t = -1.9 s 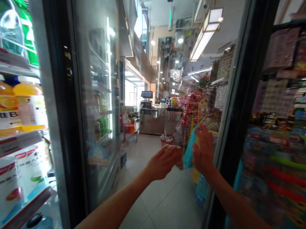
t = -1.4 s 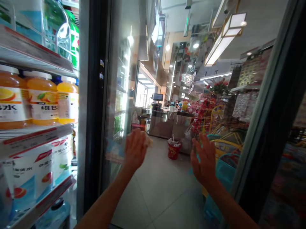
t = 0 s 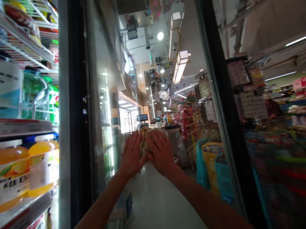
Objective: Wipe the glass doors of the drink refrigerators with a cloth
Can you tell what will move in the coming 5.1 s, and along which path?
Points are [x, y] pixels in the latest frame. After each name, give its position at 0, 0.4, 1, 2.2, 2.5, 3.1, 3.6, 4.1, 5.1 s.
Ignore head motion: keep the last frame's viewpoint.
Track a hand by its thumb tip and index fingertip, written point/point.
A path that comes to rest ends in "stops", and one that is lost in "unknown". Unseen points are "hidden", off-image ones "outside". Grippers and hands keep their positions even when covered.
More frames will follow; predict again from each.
beige cleaning cloth: [148, 138] [163, 104] [164, 116] [164, 135] [165, 141] [197, 127] [176, 158] [202, 142] [163, 159]
left hand: [147, 152]/[143, 135] [138, 135]/[132, 122] [139, 140]/[132, 127] [161, 137]/[160, 135] unknown
right hand: [147, 151]/[145, 139] [162, 114]/[160, 103] [175, 123]/[171, 113] [170, 141]/[161, 135] [171, 142]/[166, 128] [186, 145]/[185, 131] [186, 162]/[180, 149] [192, 158]/[187, 143] [189, 166]/[183, 152]

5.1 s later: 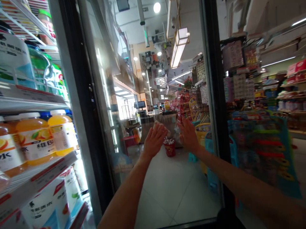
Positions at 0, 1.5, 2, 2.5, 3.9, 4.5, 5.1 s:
beige cleaning cloth: [160, 129] [123, 143] [159, 137] [154, 130] [206, 118] [174, 160] [176, 118]
left hand: [157, 138]/[161, 130] [135, 147]/[129, 139] [152, 143]/[156, 134] [154, 141]/[154, 131] [153, 149]/[143, 137] [154, 153]/[144, 140] [152, 154]/[144, 142]
right hand: [181, 134]/[176, 123] [179, 138]/[175, 126] [181, 137]/[176, 126] [159, 144]/[154, 133] [200, 135]/[196, 125] [183, 155]/[173, 155] [177, 135]/[171, 128]

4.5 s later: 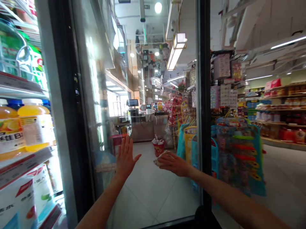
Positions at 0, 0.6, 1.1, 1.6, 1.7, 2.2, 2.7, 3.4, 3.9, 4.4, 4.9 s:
beige cleaning cloth: [160, 160] [166, 119] [152, 146] [173, 117] [176, 110] [160, 101] [133, 104] [100, 134] [119, 150] [151, 117] [152, 143]
left hand: [140, 152]/[131, 138] [138, 153]/[131, 140] [135, 155]/[131, 142] [133, 148]/[129, 136] [133, 136]/[125, 124] [133, 132]/[125, 118] [121, 136]/[108, 125] [92, 144]/[85, 133] [100, 152]/[95, 141] [129, 152]/[121, 139] [135, 154]/[126, 141]
right hand: [169, 155]/[159, 155] [165, 135]/[159, 128] [158, 145]/[150, 142] [173, 127]/[167, 120] [171, 119]/[170, 108] [163, 107]/[159, 96] [138, 108]/[129, 102] [104, 139]/[96, 136] [125, 153]/[118, 153] [153, 136]/[145, 129] [158, 146]/[149, 142]

